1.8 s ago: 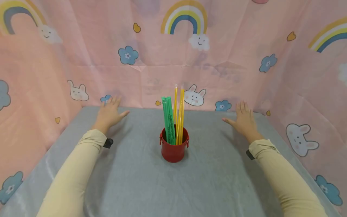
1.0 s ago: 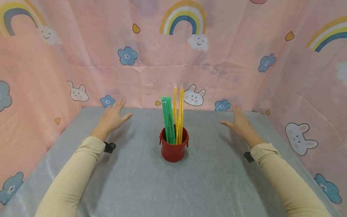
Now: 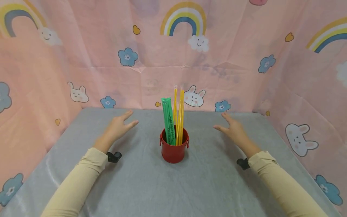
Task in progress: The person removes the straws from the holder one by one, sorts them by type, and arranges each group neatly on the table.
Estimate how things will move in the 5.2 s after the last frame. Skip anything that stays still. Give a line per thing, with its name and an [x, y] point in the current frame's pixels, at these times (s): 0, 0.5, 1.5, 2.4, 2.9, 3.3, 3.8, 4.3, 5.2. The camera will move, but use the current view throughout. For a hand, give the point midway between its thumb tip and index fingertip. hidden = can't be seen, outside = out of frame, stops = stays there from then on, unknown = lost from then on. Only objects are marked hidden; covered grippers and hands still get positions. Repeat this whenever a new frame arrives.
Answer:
left hand: [141, 116] [149, 119] [162, 125] [168, 129] [170, 130] stops
right hand: [222, 119] [217, 122] [208, 123] [202, 124] [196, 124] [193, 123] [190, 120] [187, 119] [186, 118]

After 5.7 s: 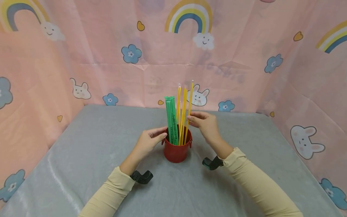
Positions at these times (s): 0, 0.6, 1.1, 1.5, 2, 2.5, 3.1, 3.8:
yellow wrapped straw: [189, 113] [193, 110] [197, 108] [204, 101] [218, 92] [219, 102] [214, 121] [208, 133]
right hand: [193, 114] [197, 109] [201, 105] [208, 100] [220, 95] [222, 102] [218, 114] [213, 124]

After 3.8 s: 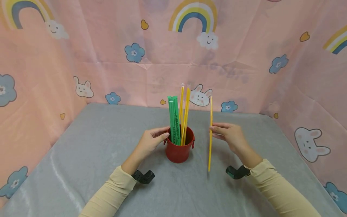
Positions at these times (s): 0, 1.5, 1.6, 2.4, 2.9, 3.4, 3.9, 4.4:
yellow wrapped straw: [211, 133] [203, 147] [203, 148] [203, 150] [204, 150] [203, 151] [198, 153] [198, 153]
right hand: [216, 125] [206, 139] [206, 139] [206, 141] [205, 142] [205, 142] [206, 142] [207, 139]

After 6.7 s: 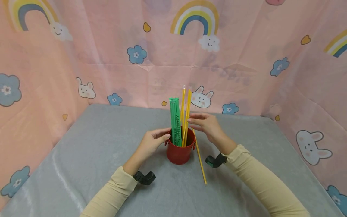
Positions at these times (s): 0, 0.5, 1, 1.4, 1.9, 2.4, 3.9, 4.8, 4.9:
yellow wrapped straw: [188, 119] [188, 119] [189, 118] [193, 115] [198, 112] [206, 108] [233, 105] [219, 125] [218, 127]
right hand: [193, 117] [192, 117] [193, 115] [198, 111] [203, 107] [212, 104] [238, 100] [225, 115] [223, 117]

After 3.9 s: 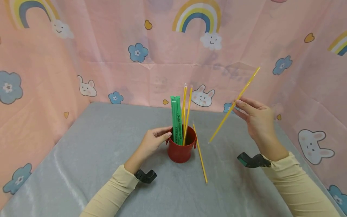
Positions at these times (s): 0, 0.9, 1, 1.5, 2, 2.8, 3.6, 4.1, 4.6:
yellow wrapped straw: [235, 104] [221, 124] [220, 126] [215, 132] [209, 140] [206, 149] [206, 152] stops
right hand: [240, 99] [227, 114] [224, 116] [219, 121] [212, 129] [208, 136] [208, 139] [208, 138] [205, 125]

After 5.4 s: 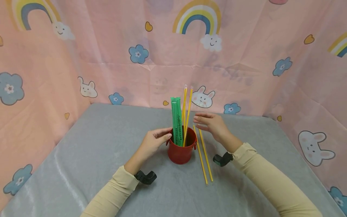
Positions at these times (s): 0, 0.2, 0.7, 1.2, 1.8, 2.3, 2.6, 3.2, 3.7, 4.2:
yellow wrapped straw: [188, 118] [188, 118] [188, 118] [188, 117] [190, 116] [193, 114] [196, 111] [206, 106] [215, 104] [224, 110]
right hand: [199, 115] [197, 113] [193, 111] [193, 111] [196, 110] [199, 107] [202, 103] [214, 98] [226, 94] [234, 98]

